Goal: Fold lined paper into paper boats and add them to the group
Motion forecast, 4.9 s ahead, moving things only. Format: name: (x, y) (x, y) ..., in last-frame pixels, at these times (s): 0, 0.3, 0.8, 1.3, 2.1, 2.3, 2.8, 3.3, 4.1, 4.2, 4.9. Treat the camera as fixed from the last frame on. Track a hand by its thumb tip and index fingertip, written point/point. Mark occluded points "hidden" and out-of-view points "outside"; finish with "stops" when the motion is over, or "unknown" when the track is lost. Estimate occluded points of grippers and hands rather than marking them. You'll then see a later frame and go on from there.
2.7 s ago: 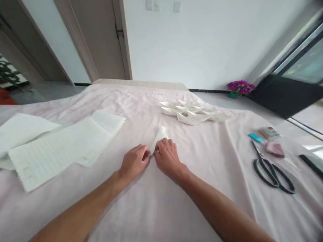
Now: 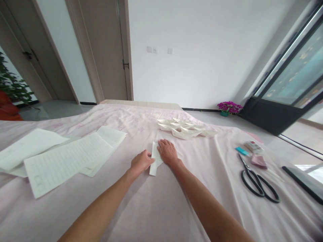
small folded lined paper: (156, 158) (153, 151) (151, 150) (149, 148) (149, 148) (150, 147) (148, 147) (149, 153) (149, 158) (147, 156) (144, 163)
left hand: (154, 160)/(151, 156) (149, 153)/(149, 153) (149, 158)/(150, 149) (150, 155)/(150, 144) (150, 157)/(148, 145) (148, 156)/(146, 145) (148, 155)/(145, 141) (146, 150)/(149, 143) (146, 153)/(146, 152) (146, 154)/(144, 154) (139, 157)/(143, 154)
right hand: (159, 147)/(158, 142) (161, 146)/(159, 142) (150, 149)/(150, 142) (149, 150)/(146, 143) (151, 149)/(145, 148) (152, 152)/(148, 154) (152, 154)/(149, 149) (151, 153)/(150, 144) (155, 153)/(149, 149) (152, 155)/(148, 147) (154, 161)/(148, 153)

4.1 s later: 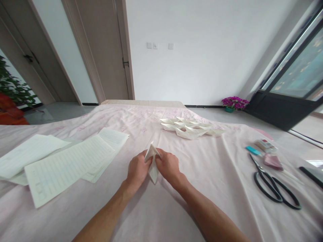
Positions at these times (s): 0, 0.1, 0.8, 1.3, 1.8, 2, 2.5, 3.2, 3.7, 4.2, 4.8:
small folded lined paper: (153, 162) (151, 160) (148, 168) (151, 169) (151, 169) (150, 168) (151, 168) (150, 168) stops
left hand: (150, 157)/(150, 155) (150, 158)/(148, 157) (143, 161)/(146, 157) (146, 164)/(151, 159) (142, 167)/(151, 160) (142, 167)/(150, 161) (137, 174)/(148, 168) (148, 188)/(154, 173) (149, 187)/(156, 175) (148, 184)/(156, 179) (155, 183)/(158, 174)
right hand: (159, 157)/(153, 152) (156, 159)/(151, 150) (159, 164)/(151, 157) (159, 166)/(152, 159) (158, 170)/(153, 165) (157, 173)/(154, 171) (158, 175)/(154, 173) (162, 170)/(155, 170) (160, 167)/(153, 164) (159, 156)/(152, 157) (161, 167)/(165, 167)

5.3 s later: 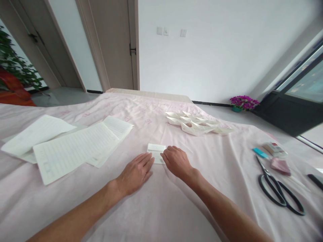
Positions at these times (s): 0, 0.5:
right hand: (162, 153)/(166, 159) (154, 149)/(155, 149)

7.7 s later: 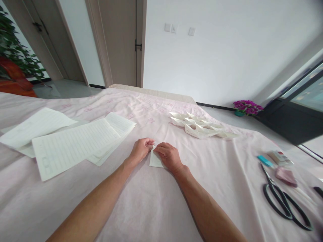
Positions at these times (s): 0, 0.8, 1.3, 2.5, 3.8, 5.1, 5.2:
left hand: (152, 147)/(155, 141) (151, 163)/(154, 160) (149, 161)/(154, 158) (159, 164)/(157, 152) stops
right hand: (157, 151)/(153, 152) (162, 152)/(157, 151) (161, 153)/(154, 149) (166, 151)/(158, 147) (164, 152)/(159, 144) (166, 150)/(160, 144) (165, 150)/(159, 145)

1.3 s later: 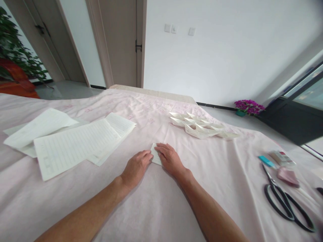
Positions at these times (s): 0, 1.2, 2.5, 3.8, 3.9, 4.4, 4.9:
left hand: (149, 161)/(154, 158) (158, 164)/(157, 152) stops
right hand: (160, 153)/(154, 149) (166, 152)/(158, 147) (164, 153)/(158, 144) (165, 150)/(159, 144) (165, 150)/(159, 145) (167, 149)/(161, 142) (167, 150)/(161, 142)

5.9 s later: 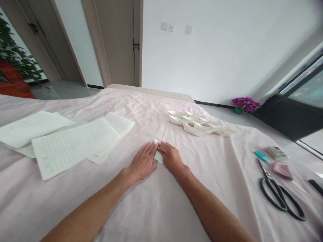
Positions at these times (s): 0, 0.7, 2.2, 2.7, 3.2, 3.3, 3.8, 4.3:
small folded lined paper: (157, 152) (161, 151) (151, 147) stops
left hand: (155, 160)/(158, 145) (161, 153)/(159, 143) (145, 150)/(152, 148) (152, 149)/(153, 145) (155, 150)/(153, 141) (156, 150)/(153, 140) (156, 149)/(153, 138) (156, 149)/(153, 137)
right hand: (162, 151)/(151, 147) (162, 181)/(157, 164) (160, 159)/(158, 157) (159, 144)/(155, 140) (156, 141)/(151, 135) stops

